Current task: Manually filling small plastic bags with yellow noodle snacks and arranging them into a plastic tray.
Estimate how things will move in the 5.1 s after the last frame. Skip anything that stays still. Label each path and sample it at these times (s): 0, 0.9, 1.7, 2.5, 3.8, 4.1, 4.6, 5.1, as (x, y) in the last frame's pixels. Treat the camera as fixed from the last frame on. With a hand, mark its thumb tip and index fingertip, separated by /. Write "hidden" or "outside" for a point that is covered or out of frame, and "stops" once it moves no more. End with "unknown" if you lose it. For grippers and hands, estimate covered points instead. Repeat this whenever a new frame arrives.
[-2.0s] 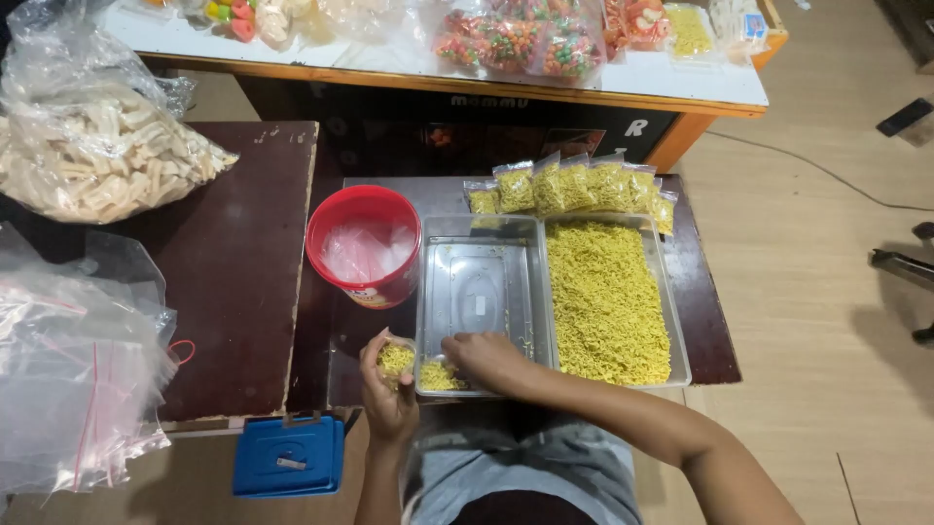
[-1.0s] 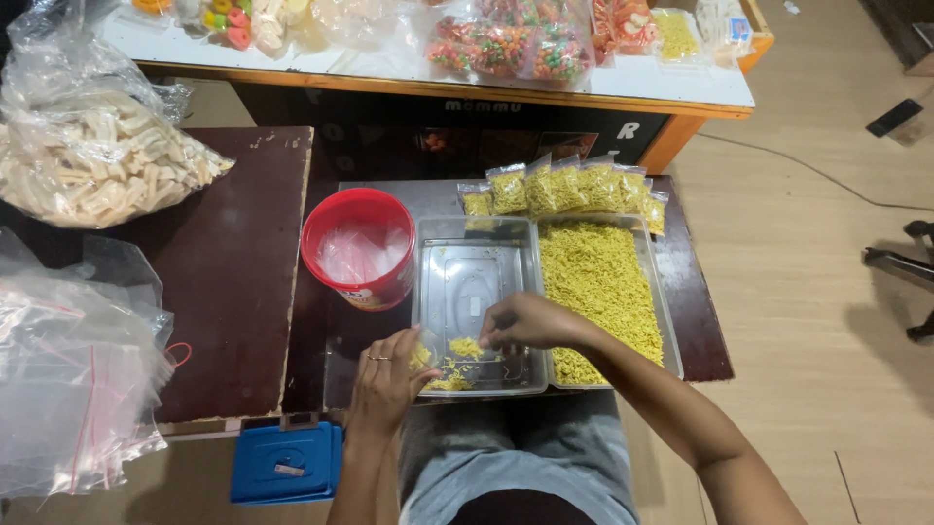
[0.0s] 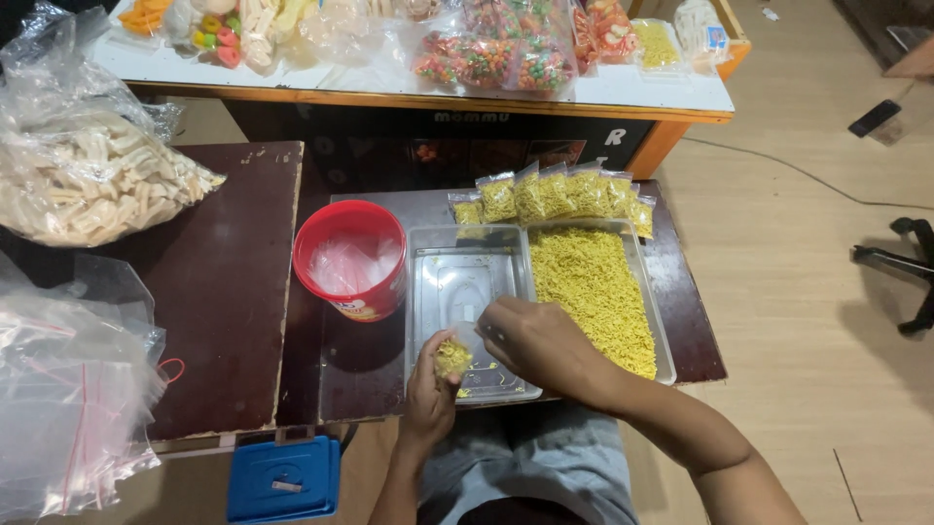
small clear bag of yellow noodles: (452, 357) (378, 363) (372, 365) (369, 368) (372, 368) stops
small spoon: (471, 331) (450, 368) hidden (437, 272) hidden hidden hidden hidden
left hand: (451, 377)/(450, 333) (381, 382)/(371, 340) (376, 383)/(363, 343) (374, 386)/(360, 346) (374, 388)/(363, 347) (373, 386)/(362, 345) (378, 385)/(365, 344) (380, 380)/(367, 341)
right hand: (487, 337)/(489, 334) (475, 368)/(475, 370) (489, 331)/(505, 325) (437, 276)/(446, 267) (461, 258)/(448, 247) (430, 292)/(426, 291) (461, 354)/(455, 346) (454, 370)/(455, 369)

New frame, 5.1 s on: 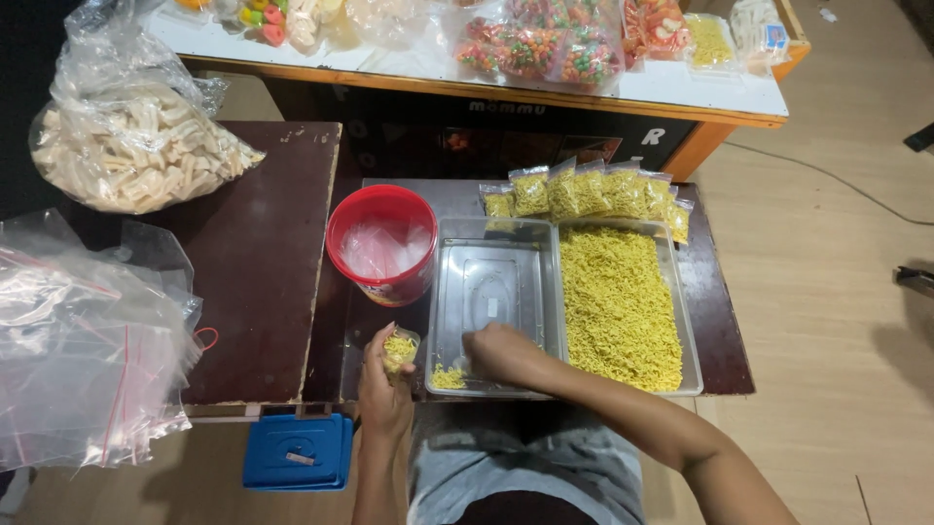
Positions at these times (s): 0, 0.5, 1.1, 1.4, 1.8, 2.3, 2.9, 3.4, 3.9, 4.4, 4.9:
small clear bag of yellow noodles: (400, 350) (420, 349) (419, 349) (427, 348) (448, 342) (397, 352) (417, 349) (425, 351) (476, 339) (480, 330) (498, 321)
small spoon: hidden hidden (451, 373) (466, 339) hidden hidden hidden (472, 352) (511, 306) hidden hidden
left hand: (402, 367)/(390, 328) (436, 363)/(406, 329) (437, 367)/(408, 327) (448, 365)/(417, 323) (457, 361)/(440, 318) (403, 371)/(385, 329) (437, 364)/(402, 332) (443, 372)/(411, 331) (486, 362)/(463, 315) (481, 346)/(466, 302) (514, 342)/(484, 287)
right hand: (473, 363)/(475, 361) (462, 371)/(458, 373) (453, 370)/(455, 369) (470, 334)/(472, 338) (481, 330)/(483, 329) (470, 329)/(466, 327) (446, 371)/(457, 373) (476, 346)/(478, 349) (524, 305)/(544, 313) (515, 337)/(523, 343) (513, 333)/(512, 314)

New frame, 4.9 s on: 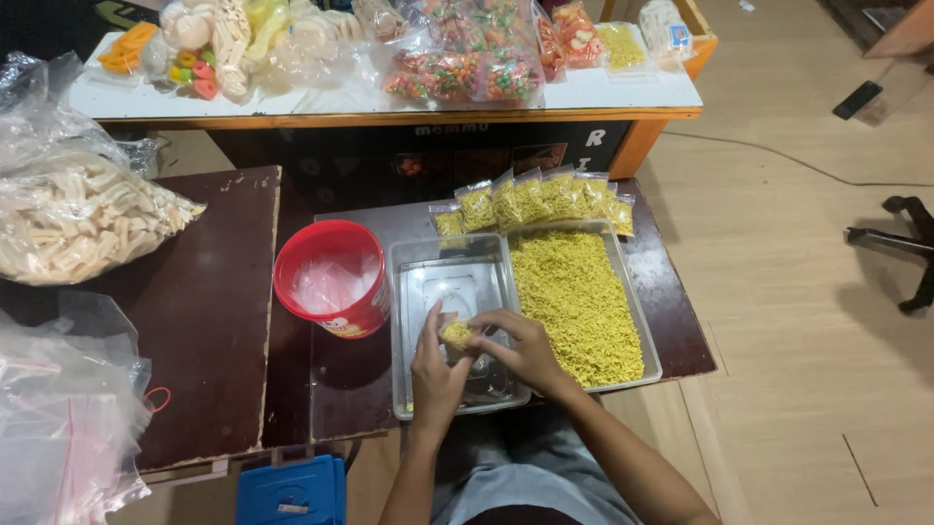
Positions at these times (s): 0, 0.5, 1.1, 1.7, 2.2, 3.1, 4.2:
left hand: (477, 352)/(439, 302) (482, 348)/(468, 320) (475, 352)/(468, 327) (468, 342)/(468, 331) (462, 337)/(461, 332) (456, 340)/(459, 325) (454, 338)/(455, 336)

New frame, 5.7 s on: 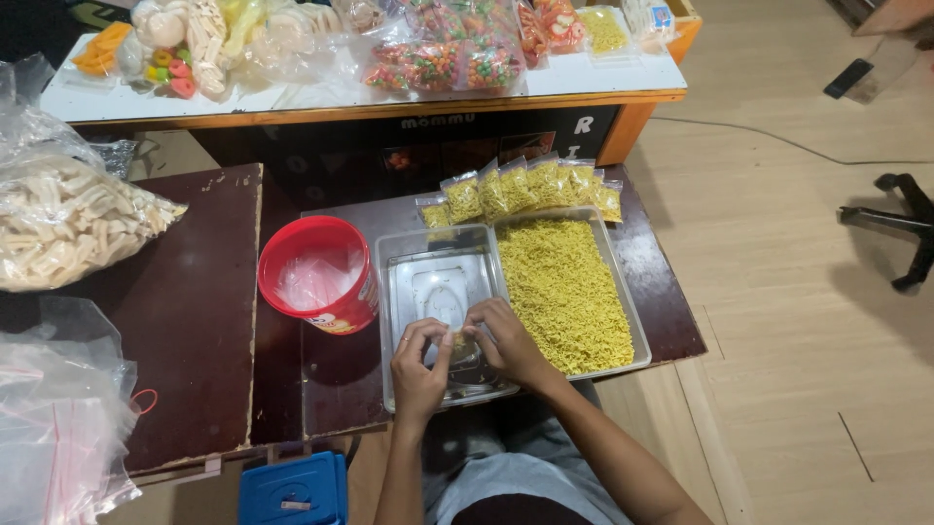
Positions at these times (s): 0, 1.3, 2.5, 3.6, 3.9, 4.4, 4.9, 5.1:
small clear bag of yellow noodles: (460, 344) (456, 343) (463, 340) (458, 334) (455, 340) (432, 271) (409, 263) (409, 263)
left hand: (449, 333)/(448, 334) (441, 334)/(442, 337) (455, 338)/(454, 335) (453, 339)/(442, 345) (447, 342)/(436, 350) (394, 346)/(414, 347) (391, 342)/(419, 344) (394, 339)/(422, 343)
right hand: (466, 329)/(466, 329) (460, 338)/(461, 326) (470, 327)/(471, 327) (470, 330)/(474, 328) (469, 332)/(478, 330) (437, 259)/(428, 252) (448, 203)/(439, 188) (465, 218)/(496, 186)

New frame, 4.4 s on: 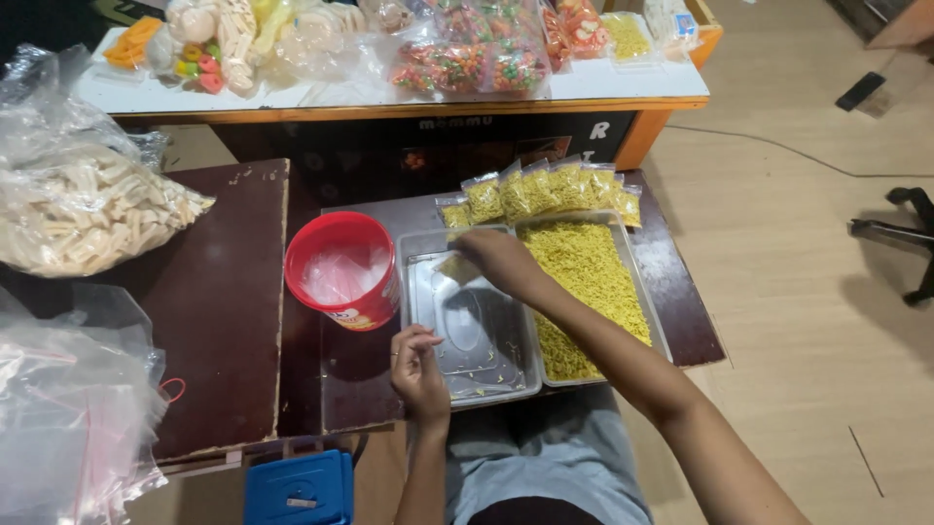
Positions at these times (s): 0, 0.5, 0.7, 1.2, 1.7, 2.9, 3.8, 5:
small clear bag of yellow noodles: (458, 268) (437, 261) stops
small clear bag of yellow noodles: (514, 194) (514, 187) (514, 185) (459, 245) (442, 289) stops
small clear bag of yellow noodles: (539, 190) (539, 190) (539, 190) (539, 190) (539, 190) (430, 316) (438, 316) (438, 316)
small clear bag of yellow noodles: (483, 198) (483, 198) (483, 198) (483, 198) (483, 198) (483, 198) (492, 203) (451, 350)
left hand: (422, 341)/(439, 343) (418, 337)/(444, 341) (420, 335)/(447, 339) (426, 335)/(450, 342) (429, 334)/(452, 340) (408, 330)/(407, 312) (404, 331)/(410, 311) (400, 331)/(405, 311)
right hand: (461, 257)/(451, 250) (473, 202)/(465, 187) (488, 218)/(520, 187) (460, 260)/(463, 244) (482, 259)/(458, 243) (437, 330)/(429, 323) (492, 217)/(485, 196) (447, 348)/(433, 331)

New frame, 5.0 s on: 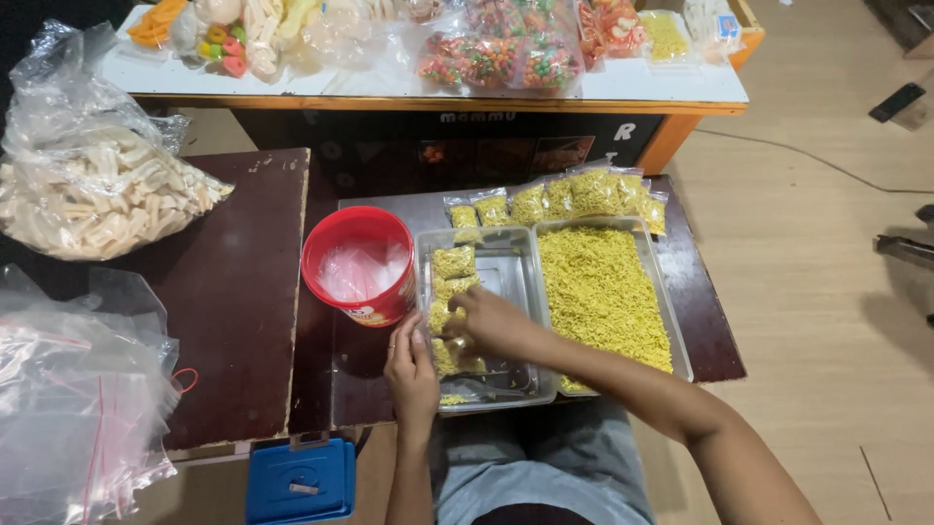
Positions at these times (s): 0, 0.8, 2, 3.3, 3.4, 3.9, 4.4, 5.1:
small clear bag of yellow noodles: (463, 216) (458, 210) (474, 393) stops
small clear bag of yellow noodles: (591, 190) (591, 190) (591, 190) (591, 190) (591, 190) (595, 193) (588, 195) (479, 288)
left hand: (414, 335)/(419, 314) (419, 334)/(424, 317) (443, 339)/(443, 328) (455, 340)/(462, 336) (453, 340)/(459, 334) (455, 340)/(452, 331) stops
right hand: (460, 353)/(447, 335) (450, 227)/(474, 220) (509, 362)/(500, 358) (551, 263)/(524, 249) (564, 200)/(588, 175) (546, 202)/(584, 172) (548, 218)/(572, 181) (479, 301)/(472, 278)

